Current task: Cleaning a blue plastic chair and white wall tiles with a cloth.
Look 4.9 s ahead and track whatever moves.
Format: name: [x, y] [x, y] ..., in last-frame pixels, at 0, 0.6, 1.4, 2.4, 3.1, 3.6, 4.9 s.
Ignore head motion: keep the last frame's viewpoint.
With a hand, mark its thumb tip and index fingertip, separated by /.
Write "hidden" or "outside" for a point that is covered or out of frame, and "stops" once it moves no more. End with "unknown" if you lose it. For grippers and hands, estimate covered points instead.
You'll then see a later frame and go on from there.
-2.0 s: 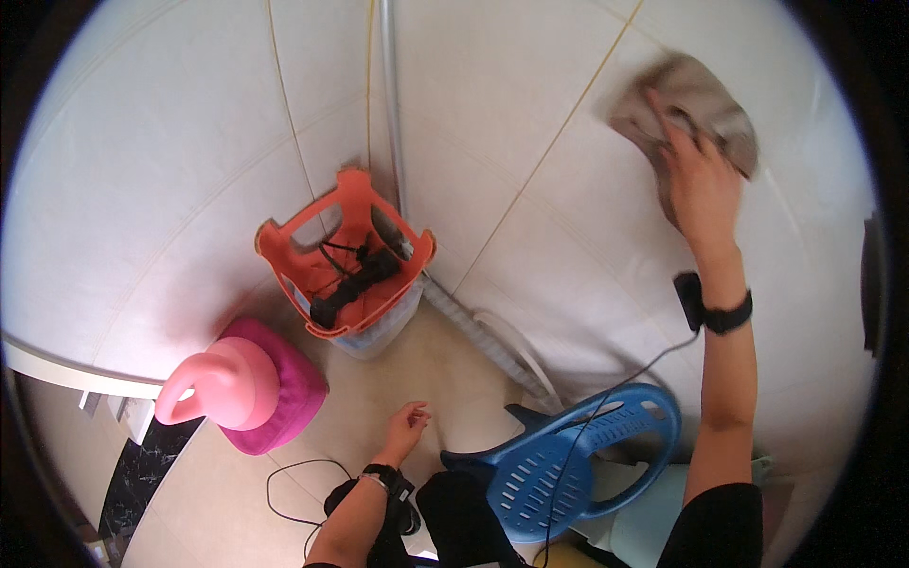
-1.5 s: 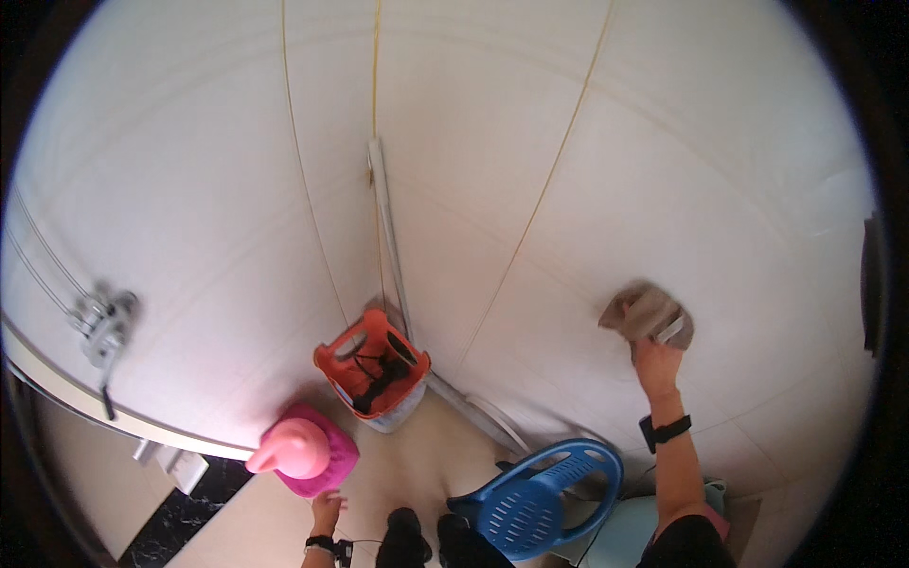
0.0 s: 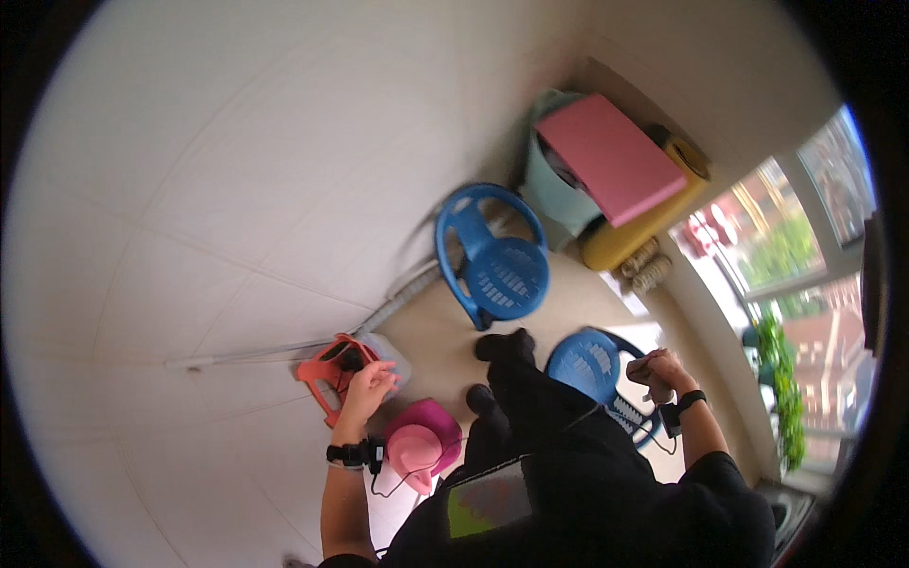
gray-brown cleaning cloth: [648, 376] [622, 493] [602, 438] [666, 373] [570, 271] [500, 224] [160, 11]
blue plastic chair: [596, 375] [596, 375] [590, 370] [604, 394] [512, 312] [490, 274] [436, 234]
left hand: [385, 372]/[386, 361] [425, 350]/[427, 344] [463, 416]/[461, 407] [553, 396]/[553, 364] [486, 320]/[487, 313] [447, 266]/[439, 265] outside
right hand: [640, 365]/[635, 363] [624, 482]/[628, 483] [611, 433]/[605, 431] [649, 357]/[647, 345] [549, 256]/[546, 246] [483, 208]/[481, 203] outside

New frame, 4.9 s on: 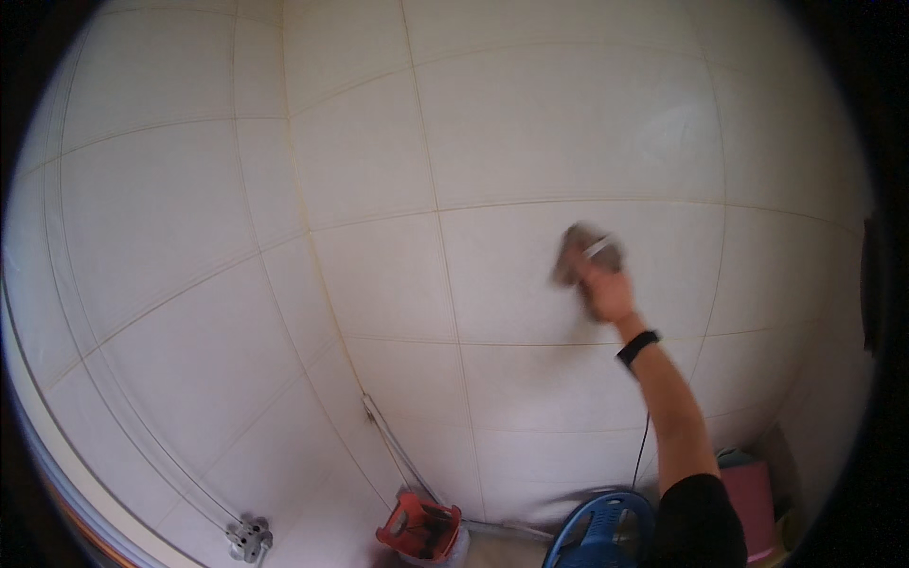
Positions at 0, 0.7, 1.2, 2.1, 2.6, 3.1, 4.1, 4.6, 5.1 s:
gray-brown cleaning cloth: [587, 260] [467, 241] [718, 182] [423, 102] [354, 281] [394, 347] [175, 361] [264, 167] [209, 124]
left hand: outside [229, 512]/[213, 490] [194, 472]/[149, 450] [190, 474]/[139, 457] [177, 476]/[128, 453] [178, 473]/[127, 449] [176, 485]/[129, 461] [170, 488]/[137, 461] [174, 497]/[140, 469]
right hand: [615, 261]/[611, 233] [478, 258]/[454, 243] [701, 146]/[729, 150] [414, 115]/[402, 91] [362, 303]/[345, 288] [406, 355]/[391, 345] [197, 356]/[171, 359] [241, 168]/[253, 144] [201, 144]/[207, 117]

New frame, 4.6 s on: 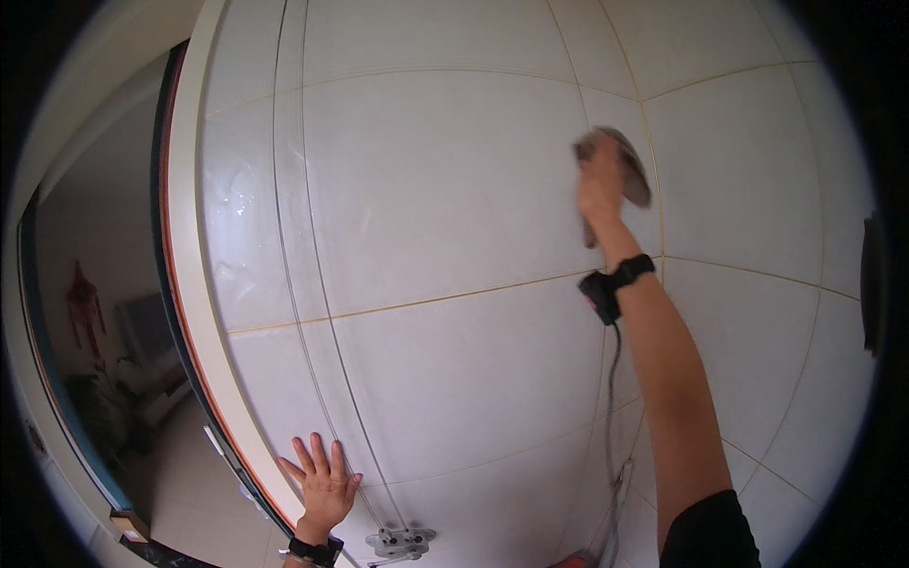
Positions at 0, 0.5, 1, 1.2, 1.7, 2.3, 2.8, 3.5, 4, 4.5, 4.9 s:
gray-brown cleaning cloth: [614, 165] [540, 95] [566, 106] [427, 223] [547, 395] [522, 490] [626, 398] [574, 513] [529, 560] [582, 532] outside
left hand: [357, 473]/[335, 438] [355, 479]/[333, 442] [358, 480]/[337, 443] [354, 477]/[332, 442] [355, 476]/[334, 440] [348, 472]/[322, 438] [347, 472]/[317, 435] [335, 474]/[306, 437] [240, 458]/[249, 452] [320, 479]/[312, 453] [358, 481]/[352, 454]
right hand: [583, 160]/[598, 132] [532, 118]/[535, 86] [533, 118]/[541, 86] [426, 266]/[397, 229] [548, 406]/[551, 378] [511, 500]/[517, 476] [608, 393]/[635, 375] [584, 494]/[591, 495] [547, 551]/[545, 552] [596, 519]/[590, 518] outside

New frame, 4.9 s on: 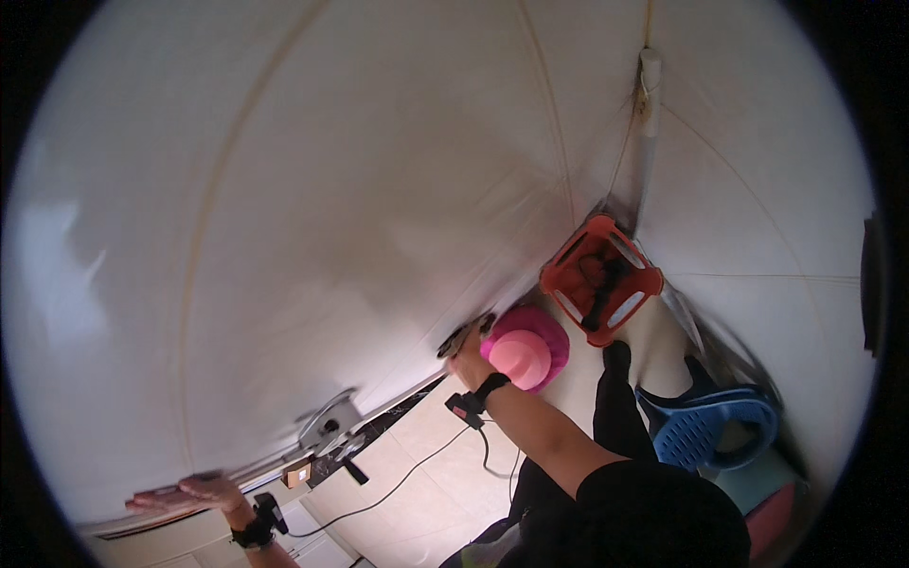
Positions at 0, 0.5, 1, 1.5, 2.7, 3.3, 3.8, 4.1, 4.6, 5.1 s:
gray-brown cleaning cloth: [463, 337] [438, 256] [428, 322] [35, 325] [487, 312] [449, 367] [381, 410] [317, 425] hidden [121, 516]
left hand: [197, 461]/[148, 476] [226, 471]/[176, 487] [264, 508]/[233, 510] [262, 514]/[230, 512] [239, 459]/[205, 470] [238, 453]/[204, 453] [270, 443]/[236, 448] [265, 449]/[233, 458] [233, 469]/[194, 457] [245, 456]/[201, 434]
right hand: [470, 320]/[454, 320] [418, 268]/[438, 216] [448, 345]/[429, 314] [101, 352]/[67, 355] [481, 289]/[490, 275] [435, 364]/[440, 357] [365, 407]/[369, 395] [307, 440]/[314, 430] unknown

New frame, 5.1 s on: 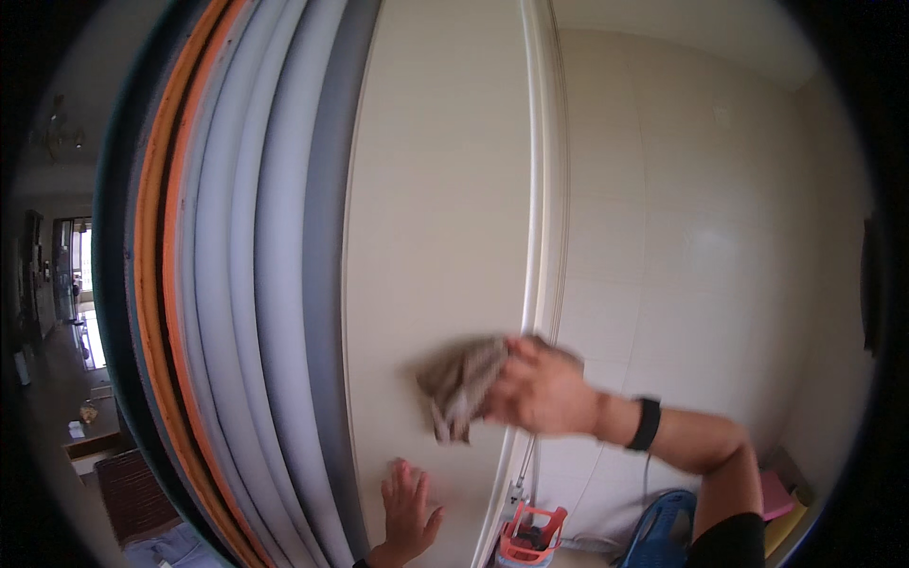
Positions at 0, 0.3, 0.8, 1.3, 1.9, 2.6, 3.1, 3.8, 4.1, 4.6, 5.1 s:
gray-brown cleaning cloth: [469, 383] [516, 46] [425, 329] [411, 155] [475, 498] [467, 525] [464, 510] [478, 375] [474, 526] [507, 438] [439, 455]
left hand: [438, 508]/[416, 473] [424, 492]/[385, 457] [427, 493]/[381, 462] [424, 514]/[388, 476] [428, 518]/[391, 483] [413, 536]/[410, 496] [452, 487]/[418, 465] [534, 416]/[544, 375] [532, 538]/[548, 521] [571, 464]/[590, 437] [457, 437]/[446, 402]
right hand: [496, 375]/[493, 366] [513, 84]/[502, 58] [461, 289]/[424, 282] [430, 212]/[401, 200] [510, 476]/[462, 482] [497, 495]/[473, 491] [525, 508]/[512, 444] [645, 500]/[640, 459] [628, 519]/[628, 470] [614, 527]/[608, 488] [619, 533]/[613, 496]

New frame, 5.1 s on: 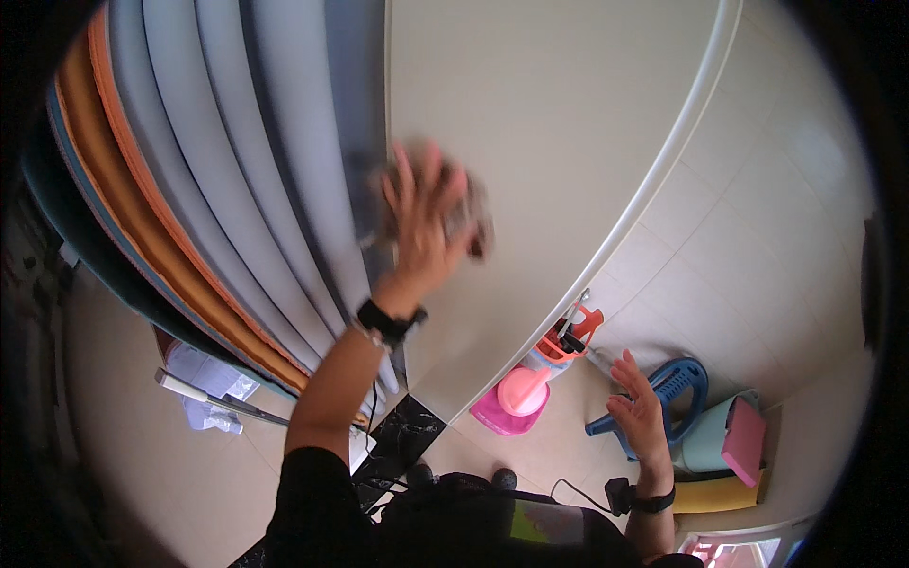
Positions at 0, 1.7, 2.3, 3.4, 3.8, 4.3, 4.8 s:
gray-brown cleaning cloth: [433, 206] [411, 265] [420, 315] [473, 317] [484, 330] [463, 398] [480, 443]
left hand: [466, 185]/[454, 132] [426, 246]/[400, 207] [443, 321]/[420, 284] [515, 338]/[478, 296] [539, 357]/[512, 342] [461, 387]/[454, 372] [473, 440]/[467, 400]
right hand: [614, 400]/[631, 347] [585, 279]/[636, 246] [590, 288]/[644, 255] [619, 367]/[645, 328] [598, 382]/[625, 337] [522, 406]/[517, 387] [493, 418]/[475, 415]

